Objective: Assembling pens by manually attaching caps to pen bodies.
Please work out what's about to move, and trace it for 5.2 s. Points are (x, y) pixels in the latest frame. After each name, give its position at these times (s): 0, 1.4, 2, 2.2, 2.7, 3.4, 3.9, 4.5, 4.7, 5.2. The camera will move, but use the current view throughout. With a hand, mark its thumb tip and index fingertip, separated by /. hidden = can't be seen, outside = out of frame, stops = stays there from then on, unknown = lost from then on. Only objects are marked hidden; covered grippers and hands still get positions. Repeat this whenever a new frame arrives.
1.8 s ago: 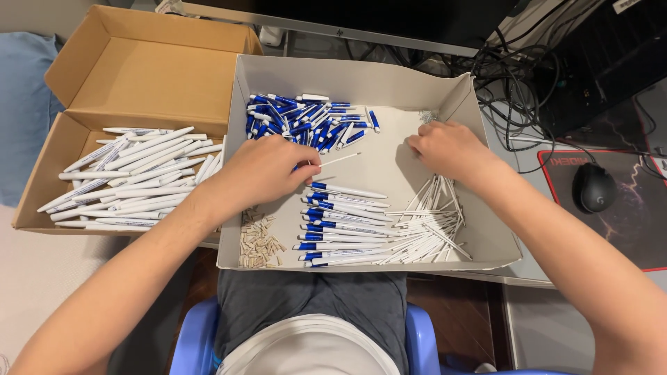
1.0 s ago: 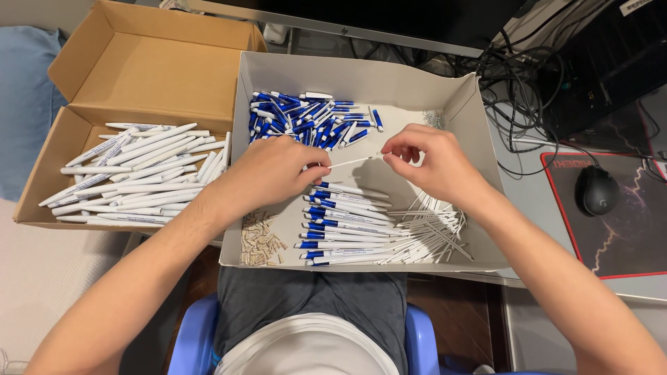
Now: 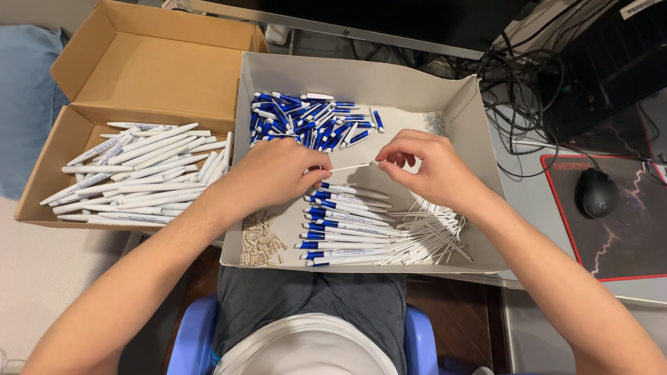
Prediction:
thin white ink refill: (346, 168) (344, 165) (348, 170) (348, 172) (350, 179) (356, 165) (389, 151) (388, 157) stops
white pen barrel: (227, 154) (227, 154) (227, 154) (227, 154) (227, 154) (227, 154) (227, 154) (222, 179) (222, 179) (203, 150)
small metal spring: (375, 162) (376, 161) (370, 167) (362, 170) (358, 178) hidden hidden hidden hidden hidden
left hand: (321, 168)/(317, 182) (318, 167)/(313, 182) (326, 172)/(323, 185) (331, 173)/(328, 185) (332, 178)/(332, 188) (338, 171)/(341, 176) (212, 109)/(212, 112) (228, 145)/(222, 149) (226, 145)/(223, 150) (224, 138)/(215, 140)
right hand: (385, 164)/(379, 162) (389, 164)/(384, 161) (377, 169)/(371, 167) (375, 170)/(370, 170) (369, 176)/(371, 188) (374, 166)/(355, 161) (387, 141)/(379, 155) (382, 155)/(369, 161) stops

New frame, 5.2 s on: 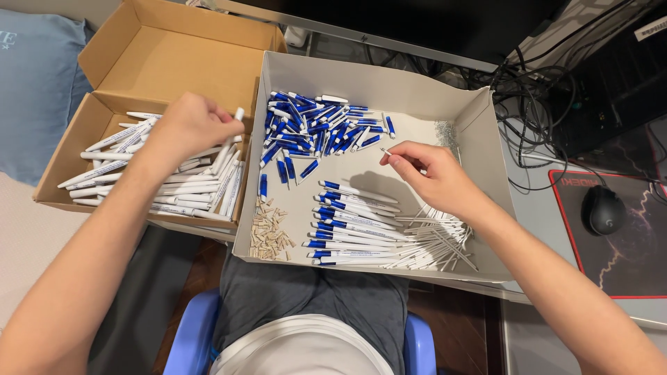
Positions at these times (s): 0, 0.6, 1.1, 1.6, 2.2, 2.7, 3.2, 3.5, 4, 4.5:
thin white ink refill: (400, 160) (416, 148) (388, 166) (382, 167) (378, 176) hidden hidden hidden hidden hidden
white pen barrel: (228, 142) (335, 143) (341, 168) (336, 172) (343, 179) (347, 158) (325, 139) (316, 137) (314, 129) (304, 131)
blue pen cap with white clip: (310, 169) (310, 169) hidden hidden hidden hidden hidden hidden (346, 146) (350, 155)
left hand: (240, 134)/(230, 135) (344, 152)/(337, 141) (344, 172)/(347, 168) (341, 174)/(350, 166) (347, 181)/(354, 177) (351, 164)/(357, 150) (339, 130)/(349, 105) (336, 125)/(344, 104) (331, 128)/(335, 115) (326, 118)/(329, 111)
right hand: (393, 158)/(381, 163) (409, 148)/(393, 138) (393, 165)/(383, 162) (392, 168)/(382, 166) (388, 178)/(366, 171) (401, 159)/(388, 148) (344, 177)/(340, 175) (320, 172)/(313, 166) (339, 153)/(334, 144) (299, 194)/(287, 186)

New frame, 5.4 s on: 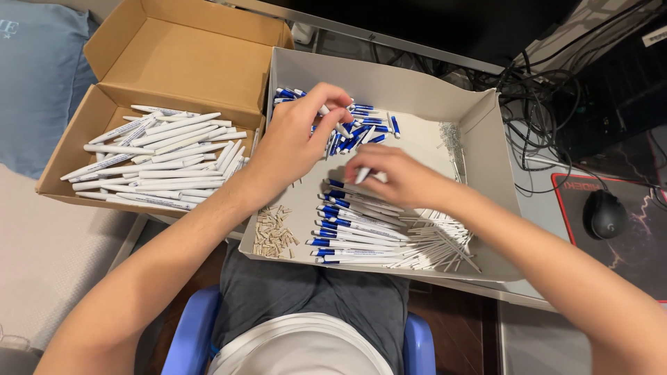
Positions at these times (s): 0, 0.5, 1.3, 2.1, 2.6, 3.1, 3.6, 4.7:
white pen barrel: (331, 119) (360, 149) hidden hidden hidden hidden hidden (351, 167)
blue pen cap with white clip: (363, 175) (405, 150) (390, 168) (387, 171) (386, 166) (388, 165) (394, 163) (388, 164)
left hand: (340, 111)/(348, 107) (375, 162)/(384, 148) (377, 163)/(378, 168) (377, 172)/(375, 172) (378, 176)/(384, 165) (377, 170)/(385, 169) (348, 164)/(375, 147) (363, 179)/(361, 166)
right hand: (352, 181)/(346, 178) (383, 158)/(382, 155) (371, 172)/(374, 179) (363, 181)/(376, 190) (371, 179)/(368, 182) (373, 179)/(375, 183) (383, 179)/(386, 165) (383, 171)/(382, 157)

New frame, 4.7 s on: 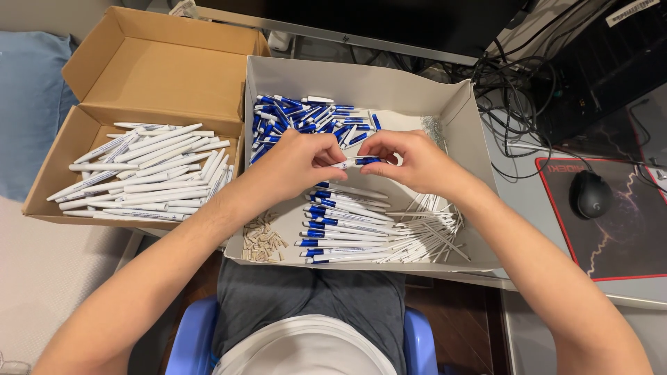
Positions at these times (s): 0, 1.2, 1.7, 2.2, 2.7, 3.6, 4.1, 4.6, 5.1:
left hand: (343, 177)/(341, 164) (344, 166)/(340, 151) (346, 166)/(352, 157) (344, 164)/(352, 147) (342, 164)/(348, 156) (345, 169)/(352, 153) (342, 165)/(349, 159) stops
right hand: (363, 167)/(361, 154) (366, 164)/(361, 148) (368, 147)/(363, 168) (371, 155)/(359, 140) (369, 164)/(360, 143) (366, 151)/(369, 175) (368, 161)/(363, 154) (366, 163)/(356, 153) (368, 158)/(369, 175)

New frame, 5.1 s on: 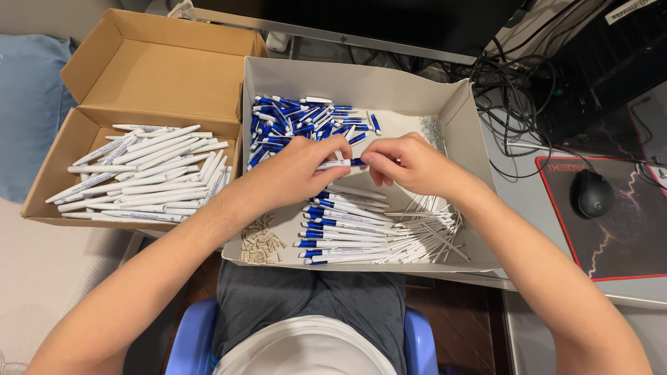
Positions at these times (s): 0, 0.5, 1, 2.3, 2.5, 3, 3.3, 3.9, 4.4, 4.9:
right hand: (366, 158)/(368, 174) (365, 166)/(360, 160) (366, 170)/(356, 155) (365, 168)/(358, 160) (365, 167)/(363, 170) (367, 171)/(358, 158) (366, 166)/(364, 166) (365, 170)/(359, 165) (364, 172)/(357, 161) (368, 158)/(364, 160)

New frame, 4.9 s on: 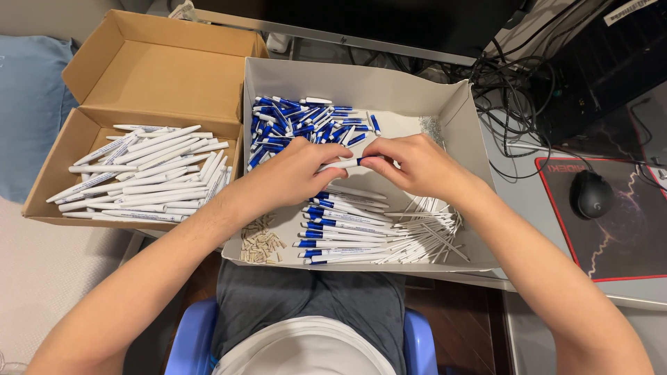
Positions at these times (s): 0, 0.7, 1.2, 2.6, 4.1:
white pen barrel: (333, 165) (350, 156) hidden (356, 193) (356, 193)
blue pen cap with white clip: (363, 161) (380, 114) (317, 186) stops
blue pen cap with white clip: hidden hidden hidden (296, 166) (306, 175)
left hand: (336, 171)/(348, 164) (331, 163)/(334, 158) (265, 166)/(275, 164) (287, 170)/(293, 161) (296, 176)/(303, 169)
right hand: (368, 159)/(365, 161) (370, 127)/(355, 123) (335, 194)/(322, 184) (424, 134)/(421, 135) (390, 159)/(381, 157)

